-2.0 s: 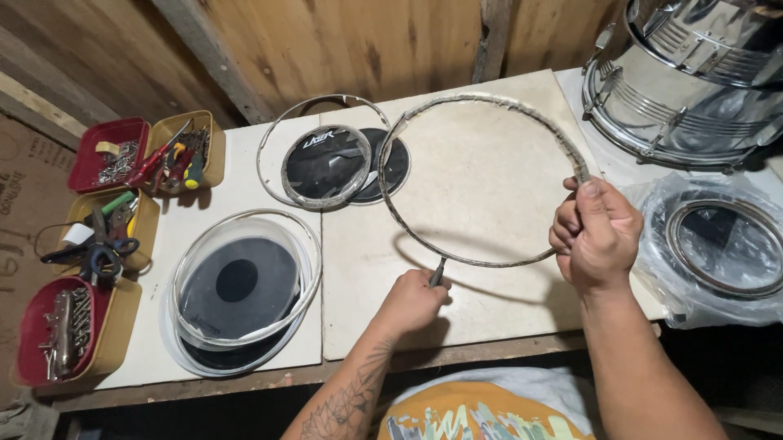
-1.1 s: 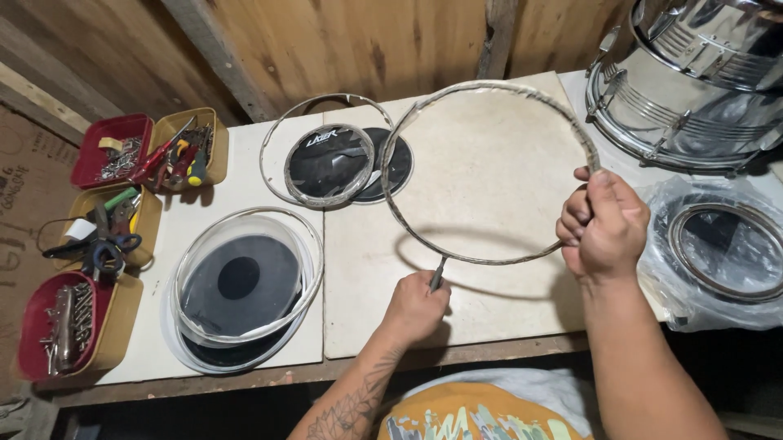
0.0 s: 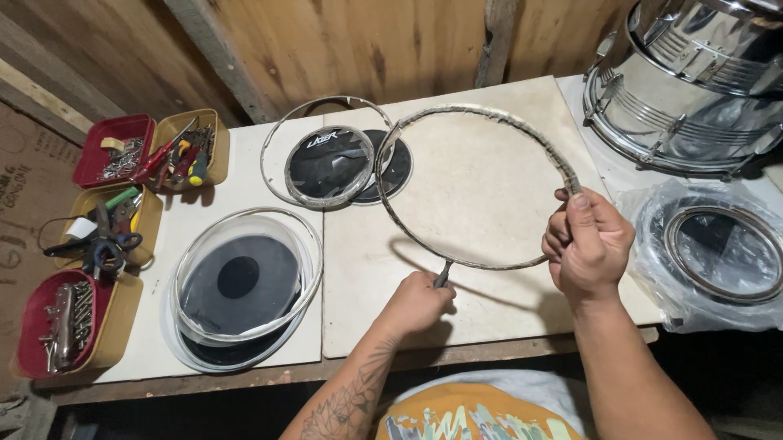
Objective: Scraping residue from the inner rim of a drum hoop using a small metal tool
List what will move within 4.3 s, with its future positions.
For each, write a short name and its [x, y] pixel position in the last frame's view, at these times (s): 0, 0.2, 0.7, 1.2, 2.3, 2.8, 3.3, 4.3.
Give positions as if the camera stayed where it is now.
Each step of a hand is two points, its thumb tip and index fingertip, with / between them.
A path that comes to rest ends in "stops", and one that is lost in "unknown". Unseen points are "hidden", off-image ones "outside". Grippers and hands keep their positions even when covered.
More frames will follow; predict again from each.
worn metal drum hoop: [478, 187] [476, 185] [491, 169] [486, 175] [489, 173] [490, 176] [487, 176] [480, 185]
right hand: [581, 195]/[558, 194] [579, 197]/[556, 196] [596, 174]/[575, 173] [592, 187]/[570, 184] [595, 177]/[575, 177] [592, 178]/[572, 178] [589, 177]/[569, 176] [583, 202]/[561, 200]

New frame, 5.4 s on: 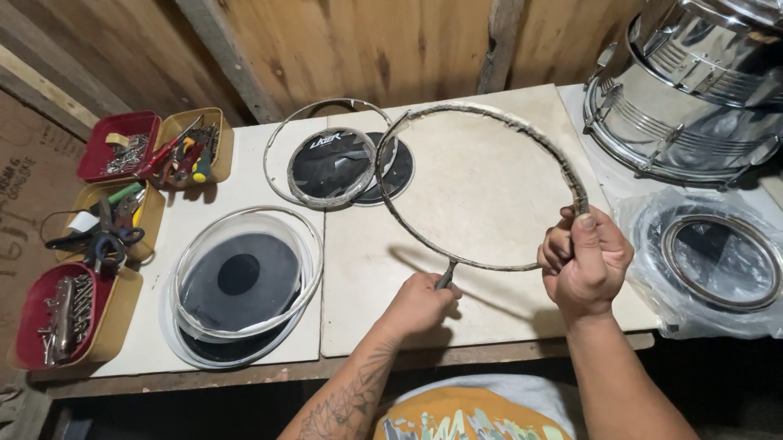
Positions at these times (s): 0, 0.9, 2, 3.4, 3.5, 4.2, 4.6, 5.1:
worn metal drum hoop: [482, 187] [475, 193] [497, 184] [492, 188] [491, 189] [499, 177] [499, 180] [498, 184]
small dark metal tool: [447, 276] [443, 277] [430, 277] [434, 276] [435, 277] [435, 274] [436, 277] [442, 286]
left hand: [456, 301]/[463, 302] [452, 303]/[465, 303] [428, 296]/[435, 303] [439, 295]/[444, 295] [440, 297]/[445, 299] [434, 291]/[433, 302] [434, 295]/[447, 290] [448, 304]/[453, 298]
right hand: [584, 216]/[564, 212] [577, 227]/[556, 226] [598, 178]/[589, 171] [592, 195]/[577, 179] [591, 197]/[574, 180] [604, 178]/[589, 176] [600, 180]/[589, 177] [603, 188]/[600, 174]

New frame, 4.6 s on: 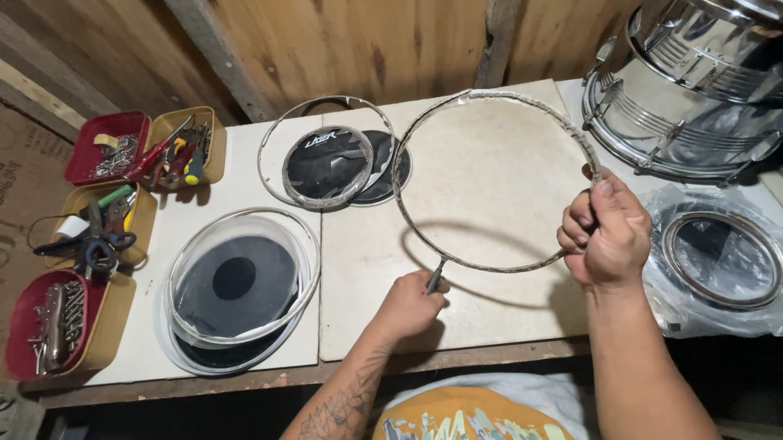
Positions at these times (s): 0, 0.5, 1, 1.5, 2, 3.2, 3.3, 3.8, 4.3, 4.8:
worn metal drum hoop: [498, 181] [498, 184] [491, 185] [494, 184] [489, 187] [512, 193] [503, 203] [478, 232] stops
small dark metal tool: [434, 279] [441, 287] [438, 282] [436, 276] [436, 276] [416, 268] [400, 259] [362, 262] stops
left hand: [433, 297]/[446, 292] [448, 305]/[452, 299] [438, 300]/[451, 297] [438, 294]/[447, 296] [437, 295]/[444, 302] [427, 292]/[432, 285] [414, 283]/[423, 268] [372, 276]/[379, 264] [378, 276]/[384, 267] [379, 277]/[384, 267]
right hand: [601, 180]/[590, 177] [604, 188]/[601, 174] [594, 192]/[583, 183] [598, 195]/[589, 186] [589, 201]/[584, 186] [602, 193]/[590, 183] [594, 199]/[582, 190] [552, 227]/[538, 232] stops

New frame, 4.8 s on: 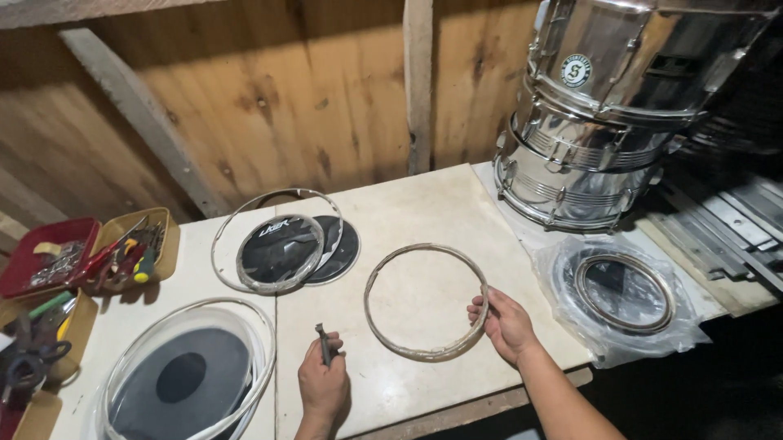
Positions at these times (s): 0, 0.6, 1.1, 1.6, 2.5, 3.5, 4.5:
worn metal drum hoop: [426, 302] [425, 303] [424, 303] [422, 304] [443, 281] [436, 277] [444, 270]
small dark metal tool: [324, 346] [324, 347] [325, 346] [324, 346] [366, 364] [399, 372] [394, 375]
left hand: [338, 357]/[342, 346] [336, 358]/[342, 348] [336, 358]/[342, 348] [336, 358]/[342, 350] [373, 382]/[378, 369] [406, 397]/[414, 388] [400, 395]/[409, 396]
right hand: [489, 292]/[481, 292] [486, 296]/[479, 292] [486, 296]/[478, 292] [485, 297]/[478, 293] [508, 266]/[497, 264] [529, 277]/[510, 267] [530, 262]/[512, 255]

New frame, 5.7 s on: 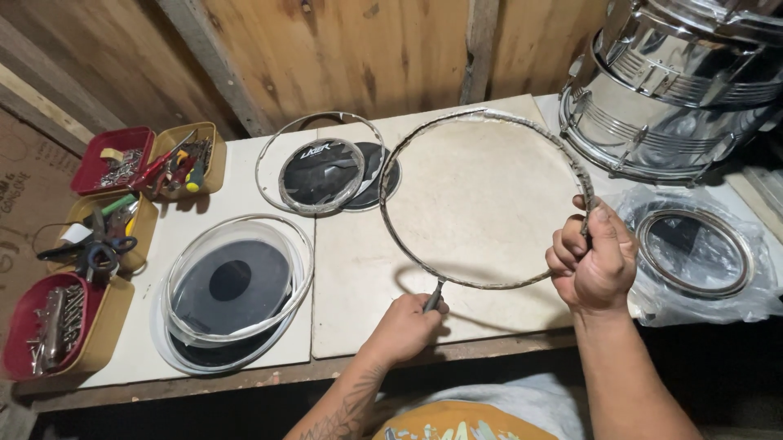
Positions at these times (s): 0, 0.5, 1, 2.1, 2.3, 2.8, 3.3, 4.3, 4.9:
small dark metal tool: [434, 298] [435, 294] [436, 292] [439, 295] [440, 292] [439, 296] [429, 292] [439, 288] [443, 283]
left hand: [439, 312]/[448, 319] [443, 316]/[453, 316] [446, 314]/[448, 320] [448, 319]/[456, 318] [448, 316]/[459, 316] [444, 316]/[447, 327] [438, 317]/[444, 320] [452, 314]/[456, 315] [462, 311]/[460, 318]
right hand: [598, 209]/[576, 202] [594, 220]/[573, 206] [604, 215]/[582, 200] [586, 209]/[567, 197] [583, 214]/[565, 201] [591, 208]/[571, 196] [583, 197]/[563, 187] [585, 209]/[565, 200] [586, 220]/[566, 209]

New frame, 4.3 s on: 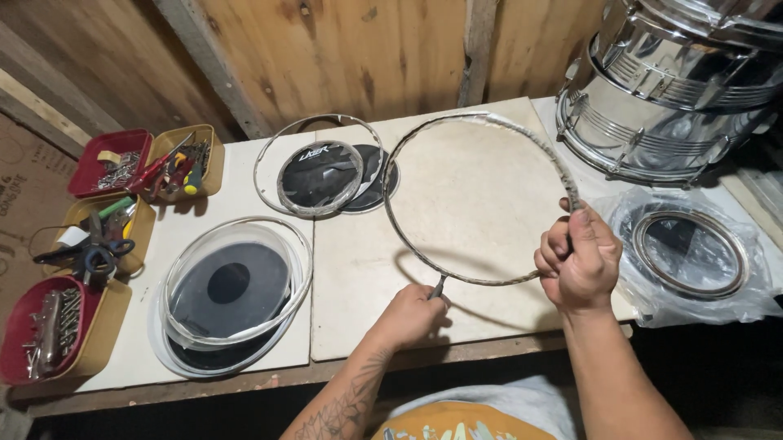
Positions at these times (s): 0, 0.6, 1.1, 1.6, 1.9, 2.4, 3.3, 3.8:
worn metal drum hoop: [481, 199] [483, 200] [499, 191] [494, 190] [487, 196] [479, 201] [493, 193] [488, 195]
right hand: [582, 211]/[561, 202] [583, 221]/[563, 211] [599, 199]/[581, 192] [595, 202]/[578, 191] [588, 209]/[569, 199] [576, 224]/[554, 212] [592, 210]/[576, 198] [588, 212]/[568, 201]

